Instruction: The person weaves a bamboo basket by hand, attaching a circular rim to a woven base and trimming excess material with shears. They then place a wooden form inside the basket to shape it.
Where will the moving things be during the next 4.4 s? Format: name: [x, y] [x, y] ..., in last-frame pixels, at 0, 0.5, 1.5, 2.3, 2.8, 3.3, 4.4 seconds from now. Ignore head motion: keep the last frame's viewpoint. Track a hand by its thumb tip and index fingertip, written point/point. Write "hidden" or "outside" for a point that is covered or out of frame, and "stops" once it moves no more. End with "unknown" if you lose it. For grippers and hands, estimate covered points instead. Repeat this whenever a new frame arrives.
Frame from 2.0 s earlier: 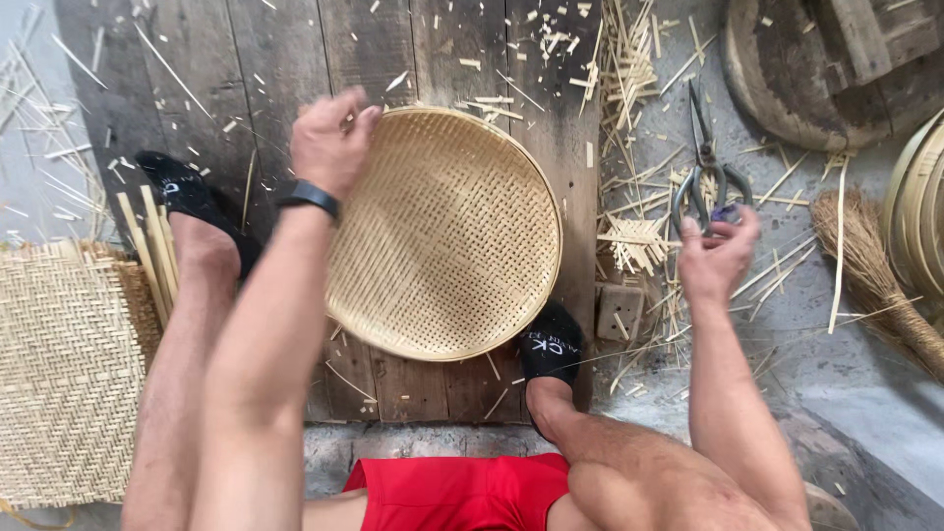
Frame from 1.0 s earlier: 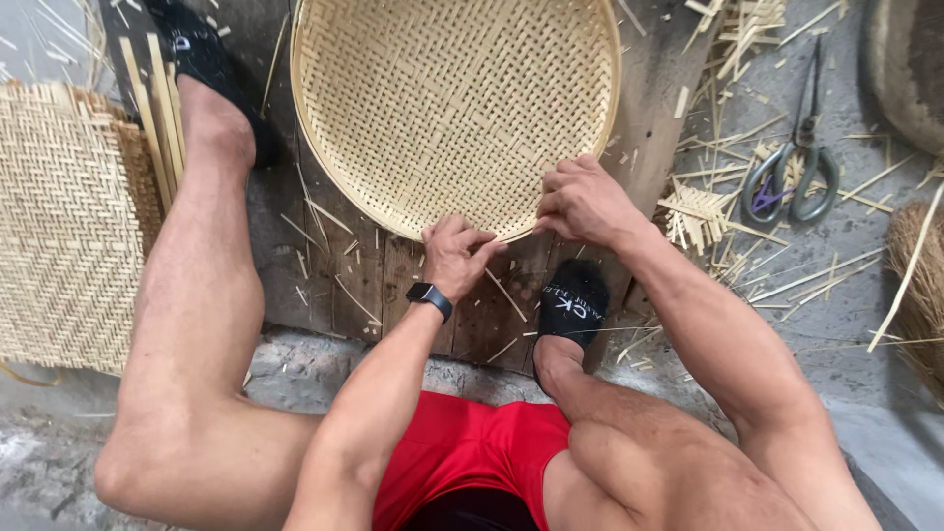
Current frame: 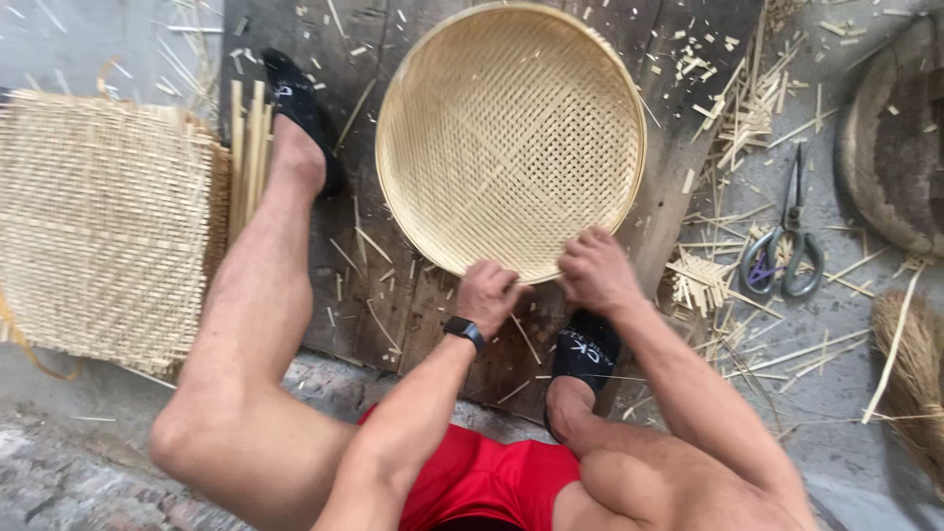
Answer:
round woven bamboo basket: [510, 143] [532, 162] [548, 171] hidden hidden outside hidden
round wooden form: [903, 140] [903, 140] [903, 140] [903, 140] [903, 140] [903, 140] [771, 194]
left hand: [530, 289]/[519, 276] [404, 168]/[402, 177] [421, 202]/[428, 200] outside [538, 287]/[510, 223] [521, 297]/[502, 225] [542, 134]/[556, 140]
right hand: [562, 273]/[567, 266] [635, 224]/[654, 210] [666, 203]/[669, 190] [664, 221]/[652, 222] [650, 227]/[645, 223] [901, 175]/outside outside/[902, 192]

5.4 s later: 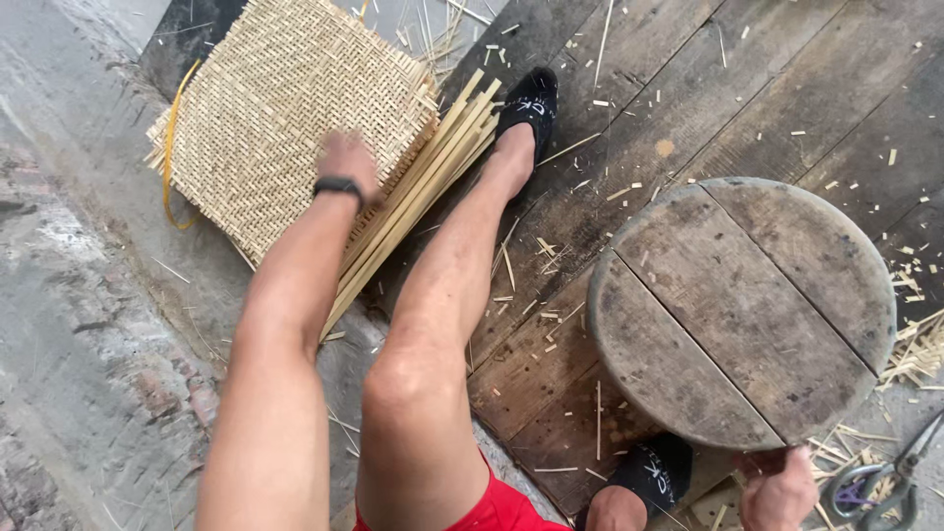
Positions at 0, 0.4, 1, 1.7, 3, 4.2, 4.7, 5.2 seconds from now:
square woven bamboo mat: [292, 121] [243, 73] outside [351, 48] [741, 319] [701, 299] [845, 433] [723, 298]
left hand: [389, 180]/[360, 130] [410, 144]/[393, 133] [527, 142]/[520, 124] [456, 14]/outside [586, 235]/[576, 228] [575, 225]/[563, 216] [719, 524]/[725, 501] [578, 225]/[569, 210]
right hand: [804, 447]/[776, 432] [804, 433]/[761, 424] [835, 455]/[793, 439] [793, 478]/[763, 465] [732, 249]/[815, 190] [763, 381]/[839, 375] [684, 374]/[727, 337] [673, 359]/[713, 318]

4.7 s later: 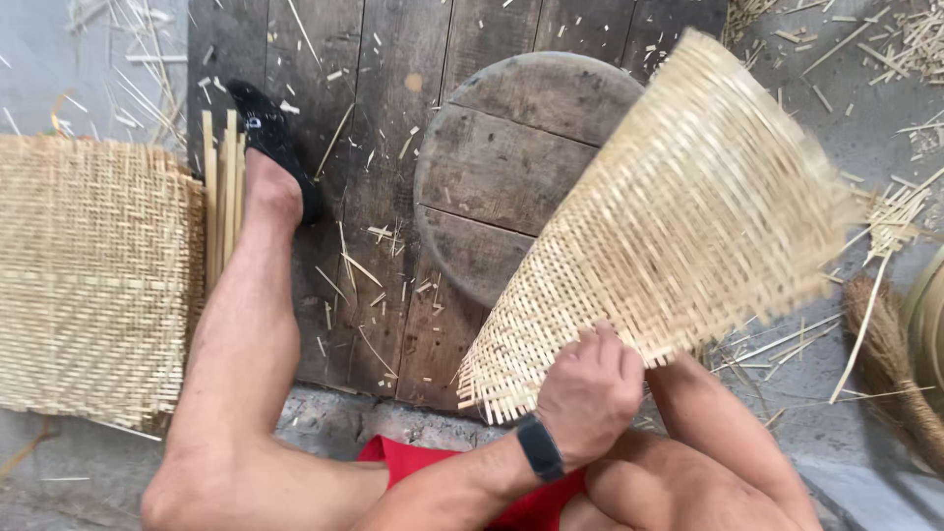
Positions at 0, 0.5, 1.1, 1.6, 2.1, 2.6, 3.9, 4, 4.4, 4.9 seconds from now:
square woven bamboo mat: [671, 236] [550, 179] [547, 194] stops
bamboo rim hoop: hidden hidden hidden hidden hidden [576, 106] [735, 304] [723, 317] [680, 397] [590, 92]
left hand: [618, 377]/[611, 355] [405, 192]/[389, 183] [523, 221]/[544, 211] [640, 321]/[651, 300] [633, 274]/[637, 258] [332, 115]/[379, 139] [337, 261]/[422, 278] [362, 244]/[441, 272] [388, 244]/[443, 292] [204, 164]/[276, 206]
right hand: [555, 263]/[563, 211] [544, 255]/[549, 201] [854, 272]/[873, 259] unknown

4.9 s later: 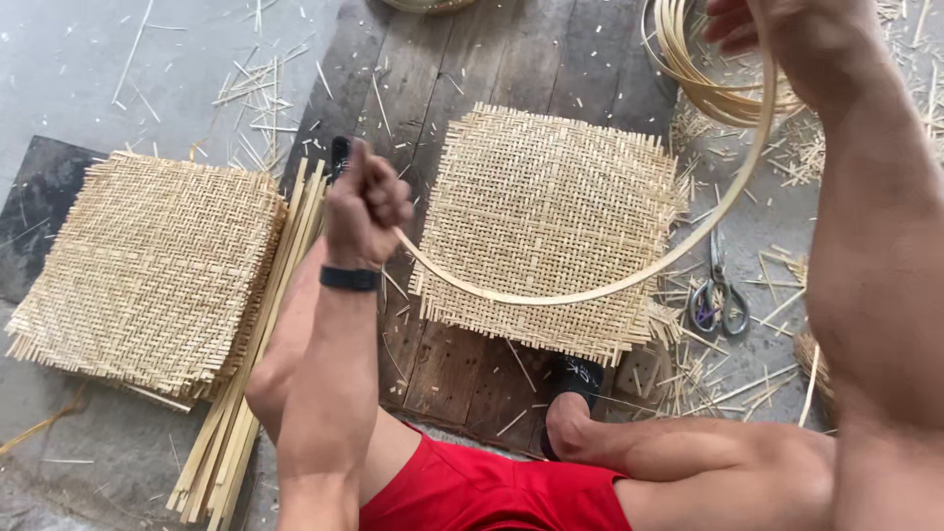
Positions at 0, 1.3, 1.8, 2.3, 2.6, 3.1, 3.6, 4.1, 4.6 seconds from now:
bamboo rim hoop: [575, 125] [543, 196] [521, 130] [543, 127] [590, 139] [551, 209] [544, 232] stops
left hand: [341, 144]/[375, 177] [419, 184]/[415, 172] [608, 248]/[607, 232] [394, 146]/[410, 138] [192, 124]/[184, 119] [427, 208]/[426, 200] [436, 234]/[431, 214] [432, 231]/[424, 215] [432, 235]/[422, 228]

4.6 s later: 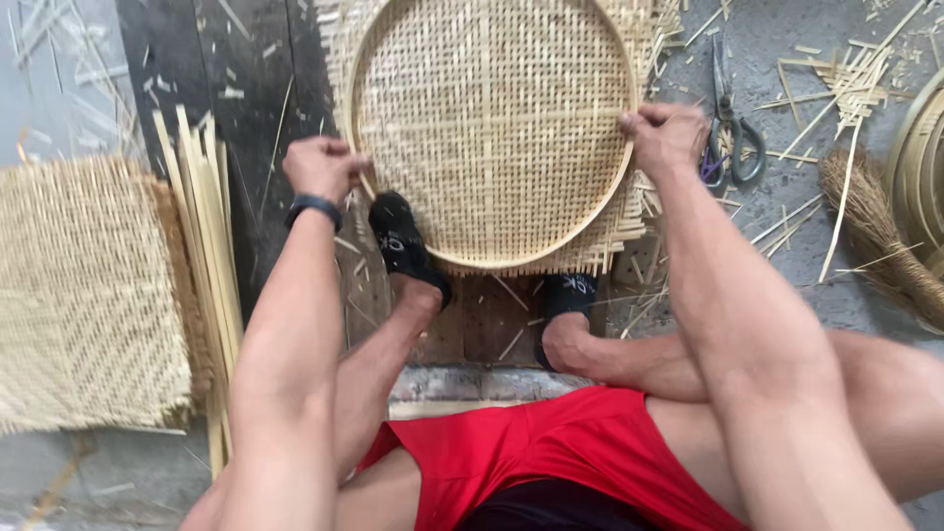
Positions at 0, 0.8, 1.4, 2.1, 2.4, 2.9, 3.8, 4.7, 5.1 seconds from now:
square woven bamboo mat: [493, 118] [493, 118] [493, 118] [499, 122] [499, 118] [497, 121] [489, 118] [504, 138] [499, 146]
bamboo rim hoop: [491, 121] [503, 116] [498, 129] [502, 123] [499, 114] [497, 120] [491, 135] [504, 150] [499, 155]
left hand: [364, 160]/[349, 153] [371, 153]/[360, 140] [365, 159]/[356, 153] [473, 233]/[482, 175] [463, 263]/[455, 218] [435, 255]/[469, 241] [351, 137]/[360, 147] outside/[491, 6] outside/[486, 9]
right hand: [624, 119]/[637, 110] [639, 106]/[645, 98] [637, 124]/[640, 118] [509, 254]/[483, 197] [515, 271]/[485, 197] [502, 235]/[481, 202] [629, 90]/[626, 95] outside [608, 29]/[602, 59]

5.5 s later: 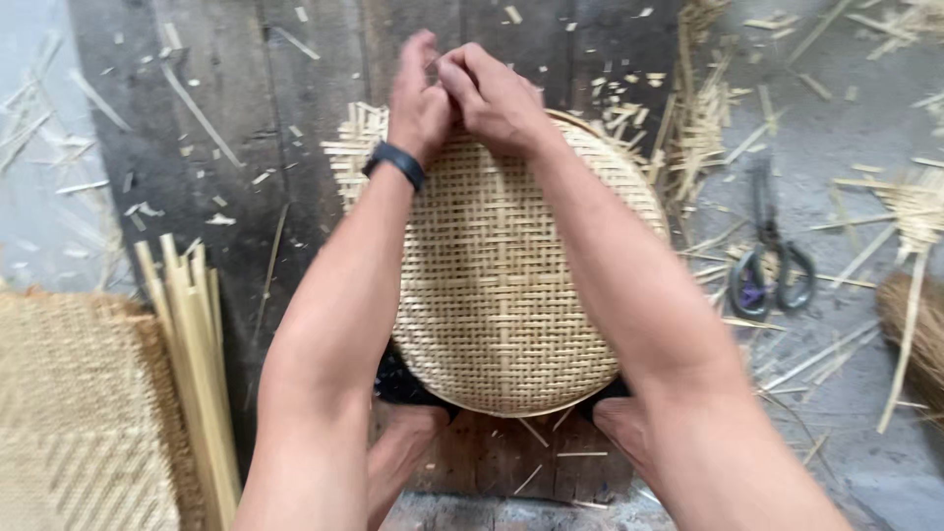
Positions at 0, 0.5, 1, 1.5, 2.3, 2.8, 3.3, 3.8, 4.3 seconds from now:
round wooden form: hidden hidden hidden hidden hidden [566, 267] [538, 271] [546, 292] [538, 288]
square woven bamboo mat: [516, 260] [523, 259] [534, 253] [515, 239] [503, 243] [567, 271] [539, 274] [544, 293] [538, 289]
bamboo rim hoop: [519, 261] [528, 260] [537, 254] [515, 243] [503, 243] [564, 269] [538, 271] [546, 292] [538, 288]
left hand: [451, 49]/[441, 37] [397, 151]/[414, 165] [372, 193]/[394, 196] [325, 243]/[329, 234] [334, 213]/[365, 223] [346, 229]/[398, 227] [439, 258]/[378, 240] [509, 313]/[447, 258] [514, 219]/[475, 161]
right hand: [447, 70]/[454, 73] [420, 125]/[441, 118] [430, 122]/[451, 115] [777, 265]/[794, 256] [675, 191]/[634, 207] [800, 229]/[743, 224] [639, 258]/[697, 220] [574, 299]/[596, 247] [617, 252]/[649, 223]

